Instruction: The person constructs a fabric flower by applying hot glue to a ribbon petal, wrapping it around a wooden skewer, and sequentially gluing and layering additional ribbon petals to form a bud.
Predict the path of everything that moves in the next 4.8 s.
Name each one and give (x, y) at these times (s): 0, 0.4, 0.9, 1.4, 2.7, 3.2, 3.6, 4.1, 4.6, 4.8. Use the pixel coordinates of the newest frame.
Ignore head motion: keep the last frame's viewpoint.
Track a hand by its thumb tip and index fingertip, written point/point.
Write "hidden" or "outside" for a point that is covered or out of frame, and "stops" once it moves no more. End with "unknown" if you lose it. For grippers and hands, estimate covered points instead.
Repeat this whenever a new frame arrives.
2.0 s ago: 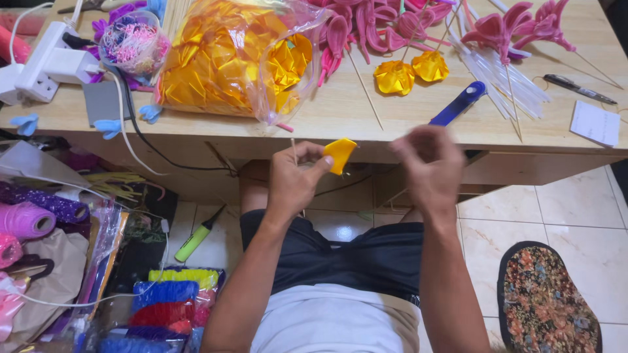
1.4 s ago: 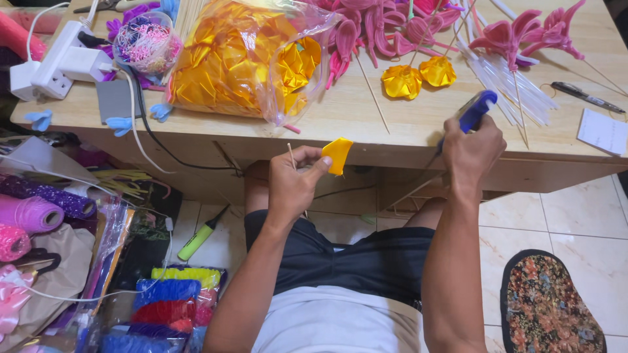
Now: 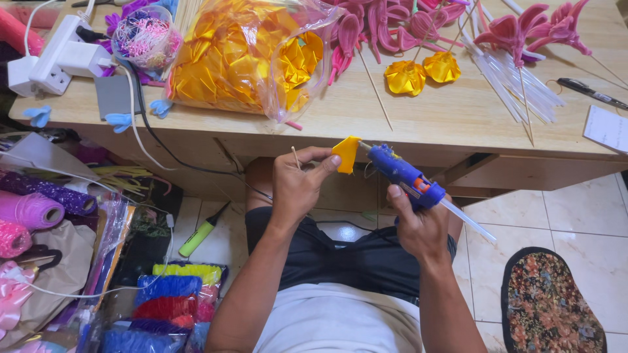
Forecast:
blue hot glue gun: (404, 177) (396, 186) (395, 194) (489, 103) (471, 108) stops
yellow ribbon petal: (345, 154) (341, 150) (339, 143) (333, 158) (329, 153) (333, 163) (339, 171) (344, 175) stops
wooden skewer: (300, 175) (297, 173) (298, 173) (289, 186) (327, 202) (395, 197) (390, 202) (393, 204) (400, 205) (401, 206)
left hand: (339, 158)/(336, 152) (335, 152)/(332, 146) (334, 148)/(331, 143) (325, 164)/(322, 160) (323, 160)/(321, 156) (328, 166)/(328, 163) (335, 174)/(333, 171) (337, 178)/(336, 175) stops
right hand: (393, 187)/(391, 205) (387, 194)/(395, 219) (385, 201)/(389, 221) (473, 105)/(477, 95) (341, 217)/(330, 207) (387, 199)/(375, 185) (384, 202)/(374, 192) (381, 201)/(370, 196) (388, 200)/(375, 199) (388, 202)/(376, 201)

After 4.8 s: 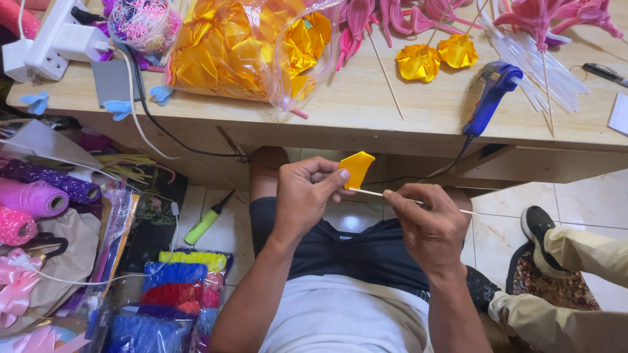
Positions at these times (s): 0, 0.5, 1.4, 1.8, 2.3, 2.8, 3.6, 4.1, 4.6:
wooden skewer: (411, 201) (409, 196) (399, 202) (394, 204) (393, 209) (390, 212) stops
left hand: (348, 171)/(347, 169) (345, 184)/(344, 159) (355, 180)/(346, 159) (356, 177)/(348, 160) (353, 186)/(345, 152) (357, 187)/(346, 154) (363, 188)/(348, 161) (362, 188)/(357, 165) (368, 192)/(360, 168)
right hand: (397, 196)/(385, 195) (399, 190)/(388, 185) (389, 194)/(377, 190) (386, 194)/(373, 192) (383, 198)/(371, 197) (385, 201)/(368, 201) (375, 202)/(372, 189) (382, 197)/(374, 195) (382, 201)/(371, 203)

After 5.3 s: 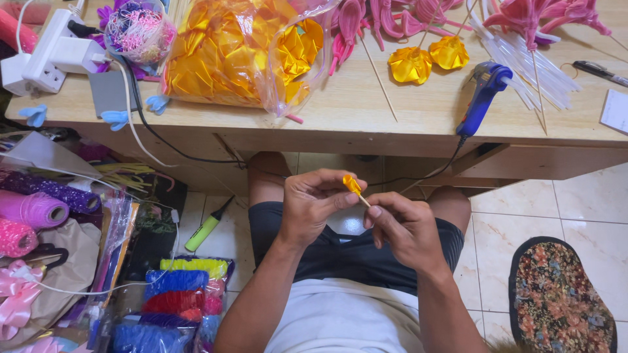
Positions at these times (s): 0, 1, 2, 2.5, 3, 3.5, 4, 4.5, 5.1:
yellow ribbon petal: (351, 184) (358, 189) (302, 170) (302, 167) (315, 166) (338, 149) (312, 145) (311, 169) (323, 184)
wooden skewer: (379, 216) (371, 234) (321, 222) (313, 216) (316, 215) (334, 205) (323, 194) (324, 206) (327, 202)
yellow ribbon petal: hidden hidden hidden hidden (319, 30) (341, 26) (347, 37) (368, 181) (362, 185)
left hand: (361, 198)/(355, 176) (345, 179)/(345, 183) (307, 181)/(308, 174) (303, 180)/(300, 173) (319, 182)/(306, 175) (337, 160)/(350, 152) (325, 156)/(337, 143) (351, 172)/(350, 163) (362, 187)/(363, 186)
right hand: (372, 207)/(363, 209) (372, 217)/(360, 221) (360, 140)/(363, 125) (333, 18)/(325, 35) (332, 37)/(325, 39) (339, 33)/(340, 37) (348, 49)/(347, 52) (377, 181)/(356, 175) (371, 188)/(376, 151)

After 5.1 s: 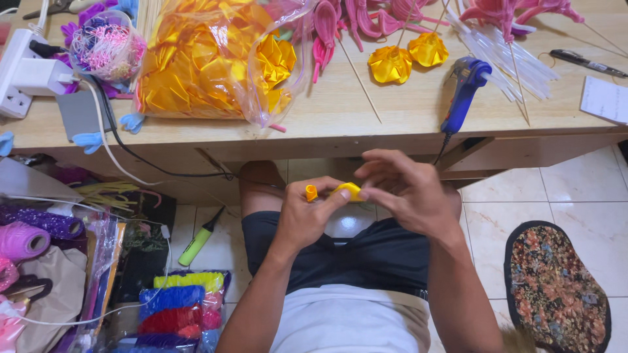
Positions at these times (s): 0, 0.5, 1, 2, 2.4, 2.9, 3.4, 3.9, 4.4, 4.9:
blue hot glue gun: (464, 92) (464, 92) (466, 87) (400, 181) (393, 190) (383, 206) (433, 159) (477, 90) (464, 87) (461, 92)
yellow ribbon petal: (311, 192) (285, 182) (281, 165) (283, 176) (284, 175) (283, 176) (285, 181) (283, 187) (285, 186) (277, 186)
wooden skewer: (316, 211) (307, 211) (307, 196) (308, 204) (307, 200) (309, 201) (313, 205) (312, 210) (316, 210) (310, 209)
yellow ribbon petal: (350, 191) (334, 179) (332, 157) (334, 165) (334, 163) (332, 160) (341, 171) (340, 180) (343, 179) (335, 178)
left hand: (351, 193)/(351, 191) (328, 178)/(324, 172) (324, 158)/(320, 152) (326, 166)/(320, 158) (325, 163)/(319, 156) (324, 164)/(318, 156) (335, 173)/(328, 164) (329, 181)/(326, 173) (332, 180)/(330, 174) (328, 177)/(323, 168)
right hand: (360, 193)/(362, 155) (598, 250)/(569, 237) (439, 91)/(468, 84) (387, 189)/(381, 206) (382, 200)/(384, 220) (375, 212)/(382, 226) (418, 166)/(412, 178) (457, 93)/(461, 91) (442, 81)/(455, 82) (437, 97)/(483, 94)

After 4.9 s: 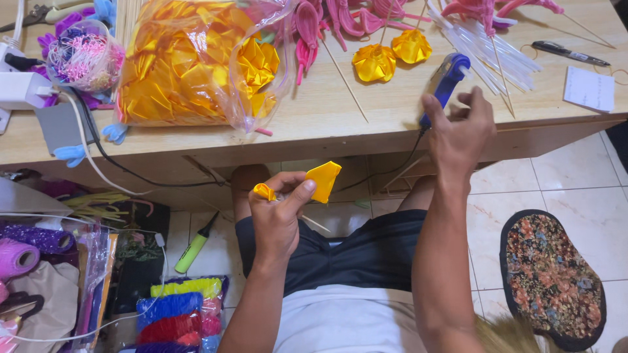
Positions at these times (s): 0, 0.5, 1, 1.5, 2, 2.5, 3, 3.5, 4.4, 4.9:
yellow ribbon petal: (265, 192) (274, 189) (307, 184) (339, 179) (355, 178) (319, 194) stops
wooden skewer: (299, 214) (307, 213) (317, 225) (359, 200) (364, 206) (337, 198) (337, 200) (336, 202) stops
yellow ribbon petal: (323, 181) (331, 182) (321, 185) (291, 168) (273, 170) (311, 177) (314, 178) (316, 179) (322, 181) (325, 186)
left hand: (315, 180)/(310, 171) (319, 184)/(315, 176) (307, 188)/(306, 182) (282, 175)/(279, 167) (266, 178)/(264, 173) (304, 184)/(298, 178) (308, 184)/(303, 179) (308, 184)/(305, 179) (330, 205)/(316, 183) (328, 203)/(312, 185)
right hand: (421, 94)/(467, 90) (320, 223)/(318, 208) (318, 235)/(312, 222) (358, 200)/(352, 191) (363, 194)/(364, 185) (334, 201)/(332, 196) (335, 202)/(332, 200) stops

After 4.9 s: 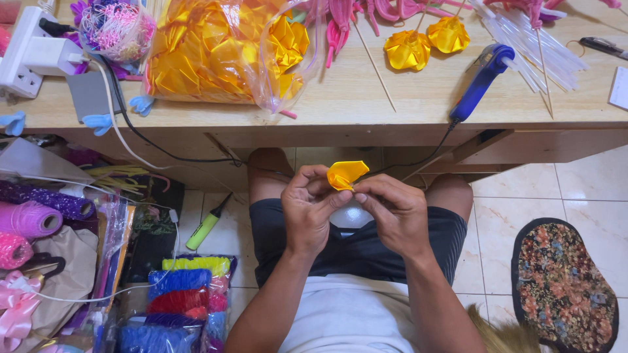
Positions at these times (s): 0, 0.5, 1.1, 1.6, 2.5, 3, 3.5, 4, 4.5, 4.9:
yellow ribbon petal: (339, 182) (340, 183) (335, 179) (338, 180) (347, 195) (347, 201) (332, 190) (350, 192) (346, 193) (326, 175)
wooden skewer: (356, 193) (355, 194) (351, 192) (354, 197) hidden hidden (349, 223) (353, 229) (350, 223) (337, 224)
yellow ribbon petal: (347, 174) (349, 177) (345, 174) (347, 179) (351, 197) (350, 204) (334, 193) (350, 194) (346, 195) (327, 179)
left hand: (348, 191)/(333, 171) (349, 193)/(334, 171) (343, 190)/(330, 171) (346, 194)/(333, 169) (356, 212)/(349, 185) (361, 217)/(345, 185) (349, 210)/(332, 178) (357, 204)/(355, 197) (355, 210)/(352, 202) (331, 189)/(337, 186)
right hand: (354, 191)/(352, 192) (354, 194)/(351, 196) (352, 192)/(346, 192) (359, 197)/(349, 199) (363, 204)/(359, 211) (362, 212)/(357, 219) (351, 212)/(345, 215) (356, 212)/(345, 216) (352, 212)/(342, 216) (345, 203)/(338, 198)

